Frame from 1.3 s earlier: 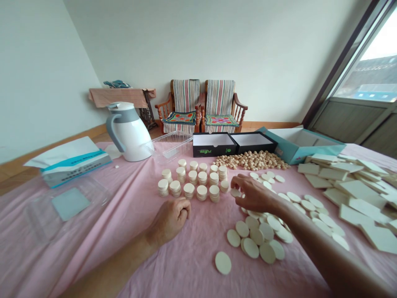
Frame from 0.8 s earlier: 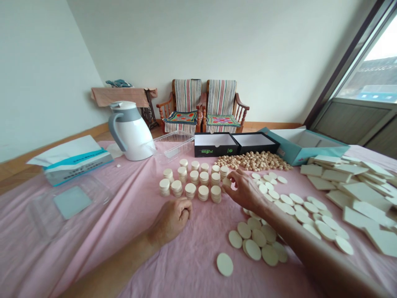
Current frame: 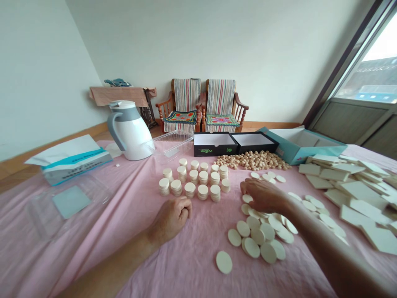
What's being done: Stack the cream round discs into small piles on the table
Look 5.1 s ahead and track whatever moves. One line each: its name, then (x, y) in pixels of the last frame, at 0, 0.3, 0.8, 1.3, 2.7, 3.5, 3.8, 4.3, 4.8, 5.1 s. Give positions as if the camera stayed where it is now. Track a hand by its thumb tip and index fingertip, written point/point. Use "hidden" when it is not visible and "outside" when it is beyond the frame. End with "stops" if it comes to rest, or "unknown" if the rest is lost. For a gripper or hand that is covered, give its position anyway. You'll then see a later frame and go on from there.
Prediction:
cream round disc: (247, 198) (239, 194) (233, 181) (225, 181) hidden hidden hidden hidden hidden hidden
cream round disc: hidden hidden hidden hidden hidden (250, 187) (229, 175) (225, 179) stops
cream round disc: hidden hidden hidden hidden hidden hidden hidden (249, 189) (248, 190) (251, 176)
right hand: (254, 201)/(246, 196) (245, 198)/(237, 193) (238, 186)/(232, 180) (236, 187)/(233, 186) (240, 181)/(239, 182) (252, 188)/(250, 186) (232, 177)/(227, 174) (239, 174)/(235, 172) (250, 191)/(246, 188) (252, 179)/(250, 174)

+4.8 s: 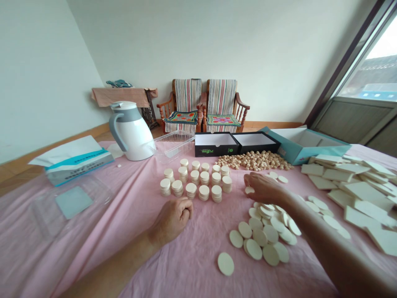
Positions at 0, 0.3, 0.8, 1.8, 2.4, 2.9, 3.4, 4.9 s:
cream round disc: (249, 190) (253, 176) (232, 174) (227, 178) stops
cream round disc: hidden (251, 186) (251, 186) (250, 185) (236, 195) stops
cream round disc: (226, 264) (226, 264) (226, 264) (226, 264) (226, 264) (226, 264) (226, 264) (167, 204)
right hand: (252, 191)/(248, 188) (253, 179)/(251, 175) (239, 179)/(232, 172) (250, 187)/(246, 185) (264, 170)/(266, 171) (254, 193)/(254, 184) (245, 182)/(242, 176) (253, 182)/(252, 184)

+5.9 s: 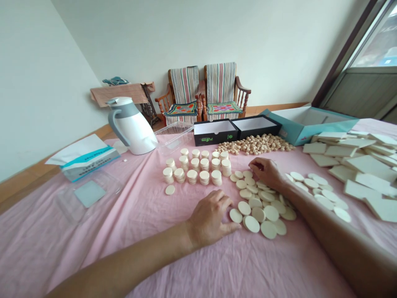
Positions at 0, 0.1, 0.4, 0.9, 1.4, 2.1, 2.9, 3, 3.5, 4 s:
cream round disc: (236, 216) (236, 216) (216, 206) (168, 186) (170, 190) (170, 189) (170, 189) (170, 189) hidden hidden
cream round disc: (244, 208) (244, 208) (244, 208) (244, 208) (244, 208) (246, 207) (219, 209) (219, 210) (172, 189) (169, 189)
left hand: (241, 230)/(235, 210) (241, 228)/(235, 211) (215, 212)/(219, 204) (164, 193)/(169, 187) (165, 194)/(170, 189) (243, 213)/(252, 207) (212, 215)/(226, 205) (214, 215)/(225, 210) (174, 192)/(171, 192) (169, 192)/(166, 192)

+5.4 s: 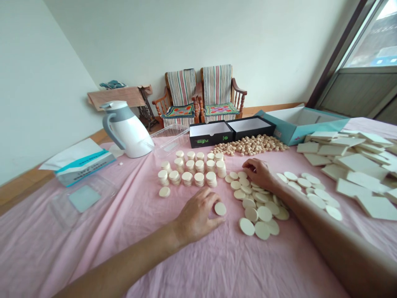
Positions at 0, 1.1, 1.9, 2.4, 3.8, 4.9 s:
cream round disc: (220, 209) (163, 193) (164, 192) (164, 192) hidden hidden
cream round disc: hidden (242, 196) (239, 194) (207, 196) (165, 190) hidden
cream round disc: hidden hidden hidden (235, 204) (235, 204) (175, 191)
left hand: (223, 217)/(223, 206) (157, 197)/(163, 188) (235, 190)/(241, 192) (204, 201)/(210, 193) (163, 196)/(165, 185) (177, 196)/(180, 186)

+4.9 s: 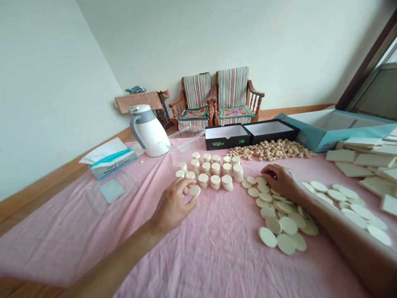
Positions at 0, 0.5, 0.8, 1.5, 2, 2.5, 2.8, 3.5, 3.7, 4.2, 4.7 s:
cream round disc: (194, 190) (180, 187) (181, 187) (184, 187) stops
cream round disc: (268, 237) (268, 237) (268, 237) (268, 237) (268, 237) (268, 237) (268, 235) (230, 208) (205, 188) (190, 173) (191, 173)
left hand: (194, 195)/(198, 186) (180, 191)/(181, 184) (195, 187)/(203, 179) (200, 180)/(206, 185) (201, 180)/(206, 184) (213, 183)/(219, 181) (270, 256)/(271, 234) (229, 215)/(234, 208) (202, 192)/(210, 185) (186, 177)/(195, 172) (218, 195)/(227, 194)

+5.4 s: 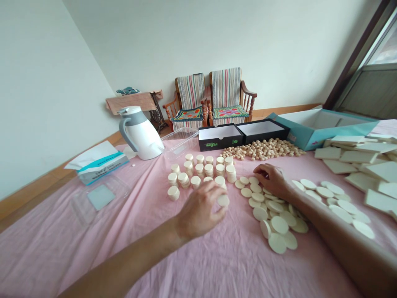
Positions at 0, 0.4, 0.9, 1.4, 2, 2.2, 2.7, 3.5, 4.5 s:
cream round disc: (223, 200) (192, 176) (196, 178) (196, 178) (196, 178) (196, 178) (196, 178) (196, 178) hidden
cream round disc: (265, 229) (265, 229) (265, 229) (258, 228) (242, 215) (210, 180) (208, 179) (209, 178) hidden
cream round disc: (260, 214) (260, 214) (260, 214) (260, 214) (260, 214) (260, 214) (260, 214) (253, 212) (220, 178)
left hand: (225, 205)/(229, 197) (192, 179)/(196, 172) (227, 204)/(231, 196) (253, 232)/(260, 220) (243, 222)/(244, 211) (214, 186)/(215, 179) (216, 183)/(218, 178) (256, 218)/(263, 205) (225, 183)/(223, 173)

